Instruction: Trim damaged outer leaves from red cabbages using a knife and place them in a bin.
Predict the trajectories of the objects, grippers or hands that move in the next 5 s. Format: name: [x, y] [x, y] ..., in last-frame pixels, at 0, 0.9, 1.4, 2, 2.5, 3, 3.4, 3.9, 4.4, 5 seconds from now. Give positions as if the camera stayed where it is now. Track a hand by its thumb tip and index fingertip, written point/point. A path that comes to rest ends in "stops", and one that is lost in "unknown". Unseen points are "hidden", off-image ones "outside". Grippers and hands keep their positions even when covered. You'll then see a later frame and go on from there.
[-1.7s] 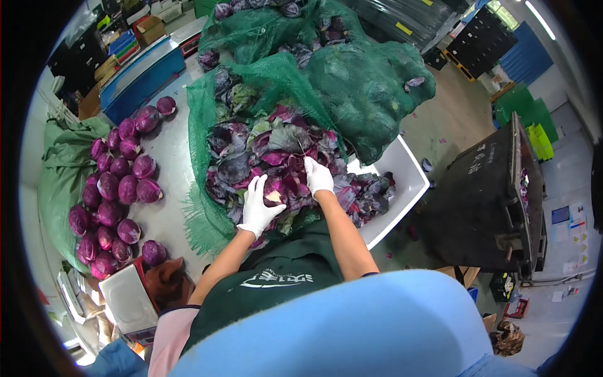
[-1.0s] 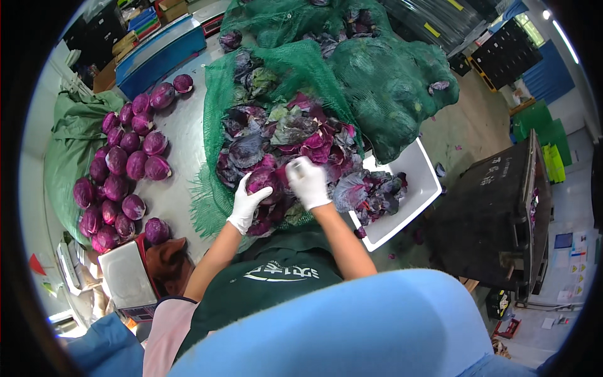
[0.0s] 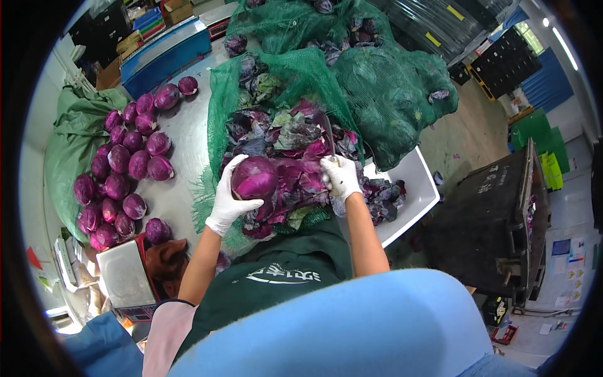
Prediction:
curved knife: [331, 141] [306, 147] [295, 152] [293, 149] [255, 170] [249, 171] [330, 130] [241, 193] [311, 139] [278, 171]
red cabbage: [254, 179] [244, 169] [263, 176] [254, 174] [256, 175] [253, 174] [259, 188] [251, 189] [251, 197] [240, 179]
left hand: [263, 202]/[243, 157] [219, 163]/[239, 158] [238, 165]/[260, 159] [225, 162]/[255, 158] [234, 163]/[251, 161] [240, 166]/[245, 165] [236, 180]/[252, 172] [231, 174]/[245, 175] [226, 177]/[244, 175] [209, 168]/[243, 160]
right hand: [320, 161]/[321, 165] [303, 179]/[304, 168] [286, 169]/[282, 172] [285, 169]/[284, 163] [266, 188]/[276, 156] [261, 184]/[273, 150] [325, 141]/[332, 136] [259, 205]/[259, 167] [315, 148]/[308, 172] [266, 179]/[272, 157]

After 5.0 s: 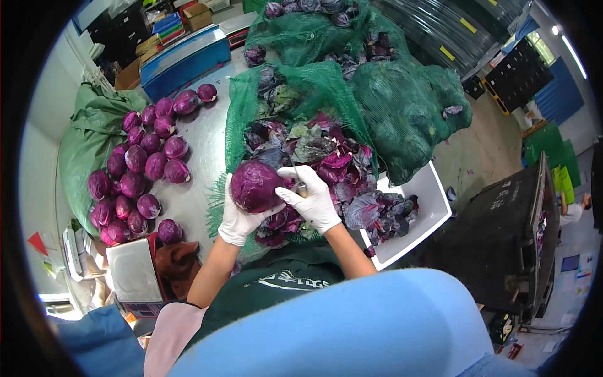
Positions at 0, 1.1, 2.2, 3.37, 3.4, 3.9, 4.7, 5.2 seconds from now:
curved knife: [294, 181] [264, 159] hidden hidden hidden [321, 185] [313, 169] [307, 157]
red cabbage: [256, 187] [231, 175] [112, 173] stops
red cabbage: [284, 98] [284, 98] [284, 98] [308, 180] [307, 181] [308, 180] [301, 178] [268, 168]
left hand: [226, 175]/[260, 169] [208, 170]/[224, 165] [258, 102]/[260, 100] [307, 193]/[292, 168] [311, 194]/[294, 167] [307, 199]/[294, 170] [307, 194]/[286, 166] [285, 182]/[253, 153]
right hand: [282, 189]/[289, 167] [248, 180]/[255, 165] [297, 201]/[300, 196] [317, 181]/[319, 174] [320, 181]/[322, 175] [319, 198]/[324, 195] [324, 181]/[325, 182] [300, 174]/[304, 180]

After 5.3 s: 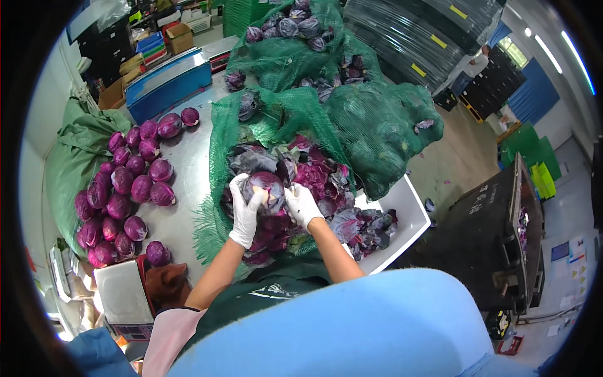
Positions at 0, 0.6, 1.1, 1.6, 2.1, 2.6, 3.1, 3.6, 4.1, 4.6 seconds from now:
curved knife: [287, 177] [298, 168] [307, 160] [312, 168] [285, 178] [270, 165] [309, 174] [273, 185] [259, 232] [294, 170]
red cabbage: [263, 192] [264, 196] [259, 200] [248, 193] [244, 190] [248, 196] [238, 198] [252, 197] [250, 188] [253, 200]
left hand: [267, 195]/[248, 175] [266, 194]/[256, 184] [264, 202]/[253, 185] [244, 203]/[245, 178] [231, 199]/[242, 175] [229, 199]/[246, 181] [209, 193]/[243, 181] [228, 184]/[253, 184] [227, 180]/[260, 179] [223, 187]/[251, 183]
right hand: [285, 190]/[289, 196] [274, 193]/[282, 179] [301, 173]/[304, 169] [302, 179]/[310, 175] [295, 185]/[301, 186] [266, 194]/[272, 186] [302, 186]/[307, 182] [273, 204]/[276, 197] [264, 244]/[265, 235] [276, 201]/[282, 201]

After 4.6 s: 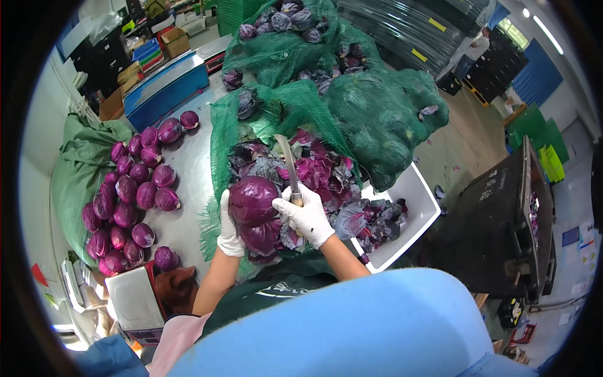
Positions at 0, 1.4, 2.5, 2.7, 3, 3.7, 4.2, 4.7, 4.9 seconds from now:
curved knife: [291, 168] [266, 186] [289, 177] [270, 172] [271, 176] [330, 164] [276, 172] [281, 172] [275, 173]
red cabbage: [254, 201] [256, 202] [251, 199] [255, 204] [254, 206] [242, 200] [236, 199] [254, 203] [250, 202]
left hand: [222, 190]/[250, 184] [247, 199]/[248, 185] [233, 194]/[246, 183] [245, 201]/[246, 184] [248, 205]/[247, 183] [217, 197]/[247, 184] [211, 200]/[241, 185] [259, 231]/[246, 182] [262, 225]/[238, 181]
right hand: [275, 201]/[282, 200] [267, 213]/[282, 212] [277, 199]/[286, 184] [269, 205]/[276, 188] [271, 211]/[278, 201] [324, 182]/[330, 186] [272, 200]/[271, 190] [274, 206]/[272, 187] [272, 205]/[271, 190]

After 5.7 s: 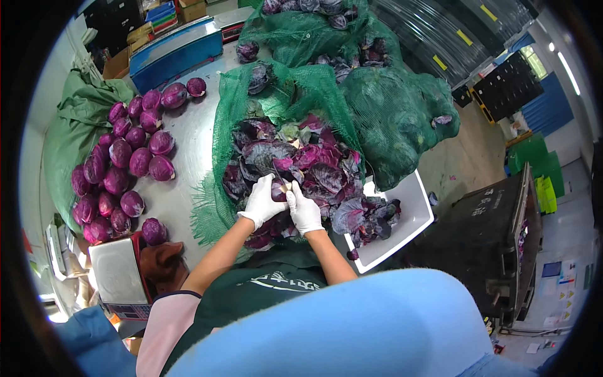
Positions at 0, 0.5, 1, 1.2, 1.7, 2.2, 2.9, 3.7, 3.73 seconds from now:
curved knife: [280, 177] [293, 166] [297, 163] [300, 162] [252, 187] [277, 175] [310, 159] [290, 174] [293, 177]
red cabbage: [278, 191] [272, 200] [251, 199] [249, 185] [262, 189] [257, 184] [253, 189] [228, 217] [224, 214]
left hand: [288, 205]/[271, 175] [281, 215]/[265, 182] [249, 208]/[242, 182] [255, 203]/[240, 170] [277, 212]/[255, 171] [275, 201]/[242, 167] [225, 186]/[251, 173] [210, 187]/[258, 188] [206, 185]/[254, 183]
right hand: [287, 194]/[295, 182] [296, 175]/[294, 180] [318, 175]/[323, 168] [288, 180]/[303, 156] [266, 203]/[284, 171] [274, 187]/[277, 168] [300, 177]/[306, 163] [289, 191]/[294, 192] [290, 194]/[295, 194]

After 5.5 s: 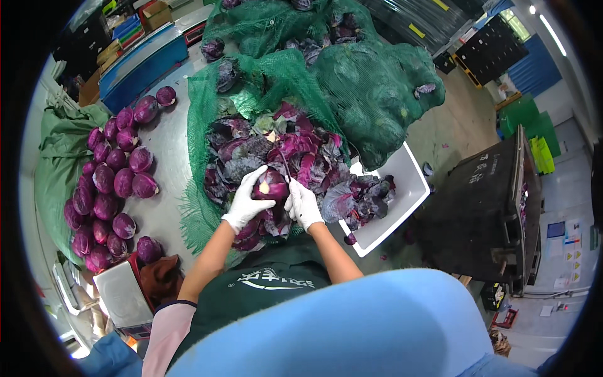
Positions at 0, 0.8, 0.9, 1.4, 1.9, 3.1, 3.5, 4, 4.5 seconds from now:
curved knife: [285, 167] [277, 169] [273, 170] [263, 177] hidden [265, 148] [253, 147] [255, 160] [235, 192]
red cabbage: [269, 187] [264, 182] [265, 183] [271, 184] [275, 180] [228, 188] [234, 189] [242, 197] [245, 199]
left hand: [273, 203]/[263, 167] [274, 202]/[258, 163] [276, 201]/[258, 164] [282, 198]/[263, 169] [284, 197]/[266, 167] [243, 203]/[215, 168] [250, 208]/[222, 169] [254, 213]/[231, 171] [259, 218]/[239, 176]
right hand: [291, 183]/[285, 180] [280, 187]/[282, 171] [278, 188]/[282, 171] [273, 188]/[284, 167] [280, 182]/[283, 164] [266, 165]/[278, 147] [262, 183]/[265, 149] [255, 190]/[260, 179] [261, 203]/[263, 195]

